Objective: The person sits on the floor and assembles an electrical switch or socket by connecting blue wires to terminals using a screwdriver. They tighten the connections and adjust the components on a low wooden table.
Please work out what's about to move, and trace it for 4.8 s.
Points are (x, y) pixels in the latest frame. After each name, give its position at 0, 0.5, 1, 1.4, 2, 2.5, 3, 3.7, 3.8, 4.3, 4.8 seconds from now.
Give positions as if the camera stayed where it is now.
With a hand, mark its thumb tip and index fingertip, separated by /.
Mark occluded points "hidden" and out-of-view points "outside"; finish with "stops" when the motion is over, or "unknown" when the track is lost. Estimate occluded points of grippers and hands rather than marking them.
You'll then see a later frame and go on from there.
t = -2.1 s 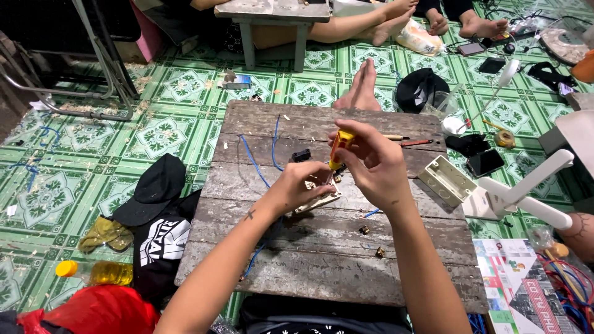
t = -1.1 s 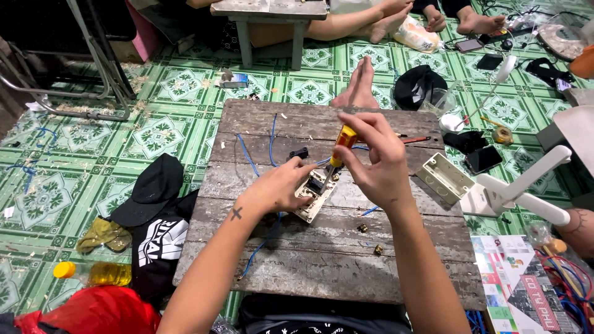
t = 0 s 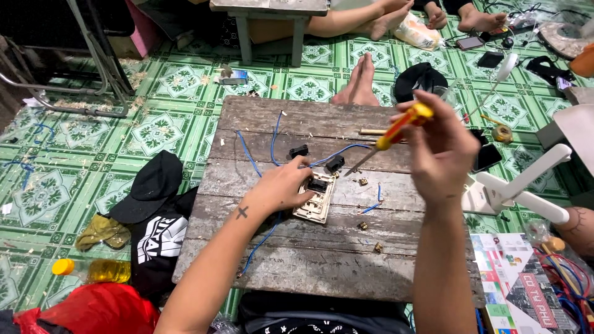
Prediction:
red and yellow screwdriver: (390, 136) (418, 164) (388, 180) (395, 184) (395, 184) (395, 184) (395, 184) (395, 184) (395, 184) (389, 181) (385, 179)
cream switch socket faceplate: (315, 198) (321, 195) (323, 191) (323, 189) (351, 153) (354, 155) (352, 157) (350, 159) (349, 158) (347, 152) (335, 140)
left hand: (312, 196)/(310, 181) (318, 192)/(312, 174) (307, 212)/(316, 175) (313, 206)/(316, 175) (336, 177)/(339, 140) (348, 178)/(347, 142) (347, 180)/(346, 142) (346, 178)/(345, 142) (346, 179)/(344, 143) (343, 178)/(335, 142) (327, 159)/(316, 134)
right hand: (402, 123)/(417, 90) (434, 172)/(454, 161) (389, 199)/(390, 191) (365, 210)/(364, 210) (389, 160)/(392, 161) (363, 165)/(362, 166) (357, 164)/(356, 165) (353, 166)/(352, 166) (353, 165)/(352, 166) (378, 155)/(373, 150) (395, 196)/(393, 180)

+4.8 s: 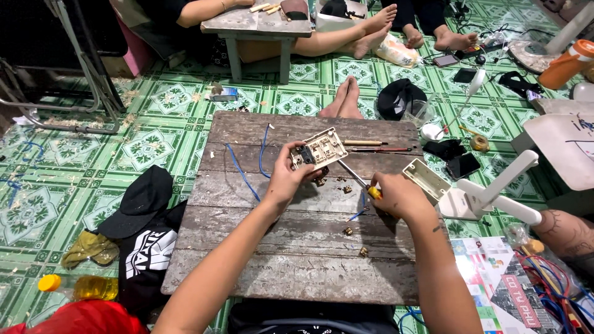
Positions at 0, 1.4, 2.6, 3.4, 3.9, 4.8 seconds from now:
red and yellow screwdriver: (368, 187) (400, 166) (393, 168) (390, 169) (386, 170) (377, 175)
cream switch socket faceplate: (318, 151) (339, 196) (339, 200) (339, 201) (338, 200) (334, 203)
left hand: (312, 168)/(301, 145) (331, 191)/(332, 177) (332, 195)/(334, 184) (332, 196)/(335, 184) (331, 196)/(334, 182) (332, 198)/(332, 187)
right hand: (378, 203)/(375, 188) (423, 161)/(425, 142) (413, 163)/(418, 144) (408, 164)/(412, 145) (400, 166)/(408, 147) (392, 172)/(409, 141)

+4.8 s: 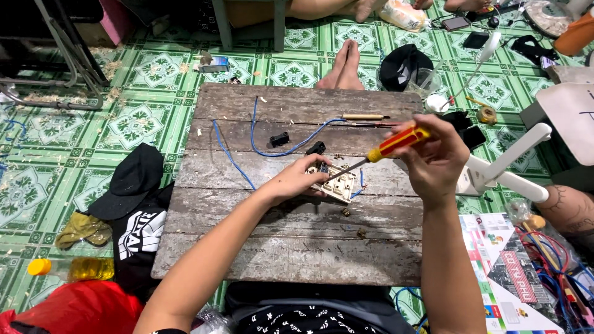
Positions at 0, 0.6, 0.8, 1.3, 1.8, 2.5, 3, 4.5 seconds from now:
red and yellow screwdriver: (379, 153) (375, 149) (376, 150) (372, 150) (373, 155) (372, 159) (373, 156) (363, 161)
right hand: (396, 149)/(416, 114) (396, 142)/(410, 107) (395, 142)/(408, 115) (388, 142)/(406, 112) (389, 149)/(411, 115) (380, 162)/(406, 132) (389, 158)/(403, 130) (371, 160)/(389, 139)

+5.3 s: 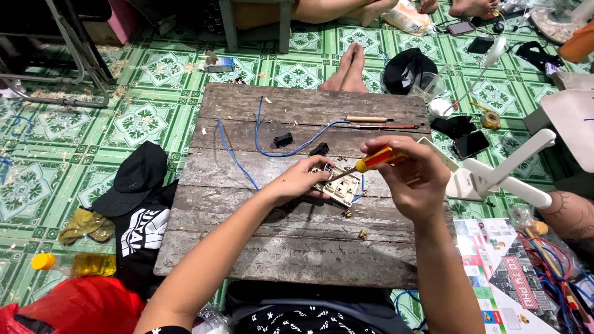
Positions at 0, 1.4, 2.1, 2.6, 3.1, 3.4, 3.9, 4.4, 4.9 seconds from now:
right hand: (374, 165)/(390, 141) (360, 183)/(379, 152) (381, 162)/(401, 137) (381, 163)/(401, 136) (384, 165)/(395, 138) (374, 158)/(379, 134) (370, 159)/(386, 134) (369, 167)/(396, 139) (373, 169)/(388, 145)

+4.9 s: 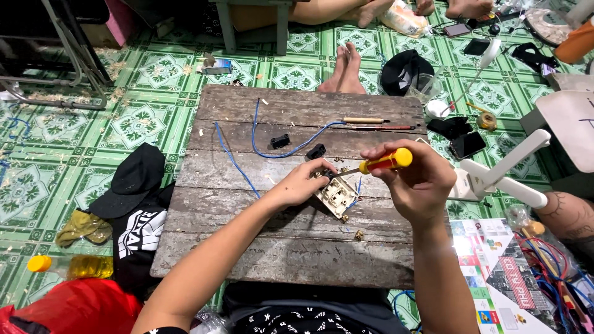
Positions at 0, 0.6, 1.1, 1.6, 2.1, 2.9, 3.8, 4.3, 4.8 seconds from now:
red and yellow screwdriver: hidden hidden hidden hidden (344, 143) (348, 159) (346, 152) stops
cream switch socket faceplate: (334, 193) (333, 194) (331, 190) stops
long curved blue wire: (283, 156) (283, 156) (283, 156) (283, 156) (283, 156) (283, 156) (295, 150) (302, 130) (317, 125)
left hand: (326, 180)/(336, 170) (325, 184)/(335, 175) (323, 181)/(329, 172) (318, 177)/(325, 167) (323, 179)/(328, 160) (316, 197)/(314, 165) (289, 157)/(284, 154) (298, 143)/(295, 142) (299, 139)/(300, 136)
right hand: (369, 169)/(384, 145) (370, 165)/(382, 142) (387, 155)/(399, 135) (428, 144)/(431, 122) (382, 128)/(402, 119) (370, 163)/(369, 151) (392, 148)/(395, 143) (369, 144)/(380, 106) (367, 136)/(369, 135)

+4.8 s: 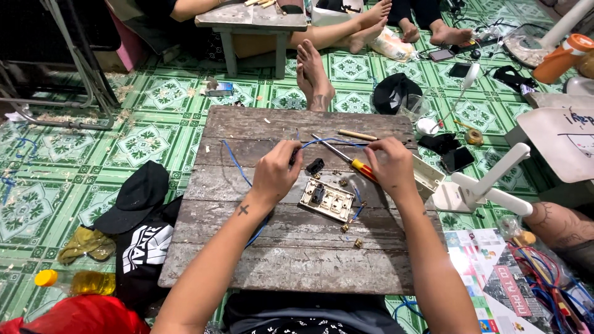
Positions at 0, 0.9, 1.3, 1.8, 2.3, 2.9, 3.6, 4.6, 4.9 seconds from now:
long curved blue wire: (317, 140) (322, 149) (319, 143) (322, 152) (321, 150) (319, 145) (344, 142) (379, 183) (377, 188)
left hand: (301, 153)/(302, 151) (308, 154)/(311, 151) (297, 145)/(299, 143) (304, 152)/(305, 150) (300, 149)/(303, 146) (292, 145)/(296, 141) (330, 186)/(331, 178) (324, 175)/(325, 172) (322, 173)/(322, 170)
right hand: (363, 151)/(365, 149) (347, 169)/(345, 159) (349, 161)/(345, 157) (348, 169)/(346, 163) (351, 161)/(348, 155) (345, 167)/(343, 161) (339, 170)/(344, 162) (342, 169)/(346, 169) (342, 168)/(346, 168)

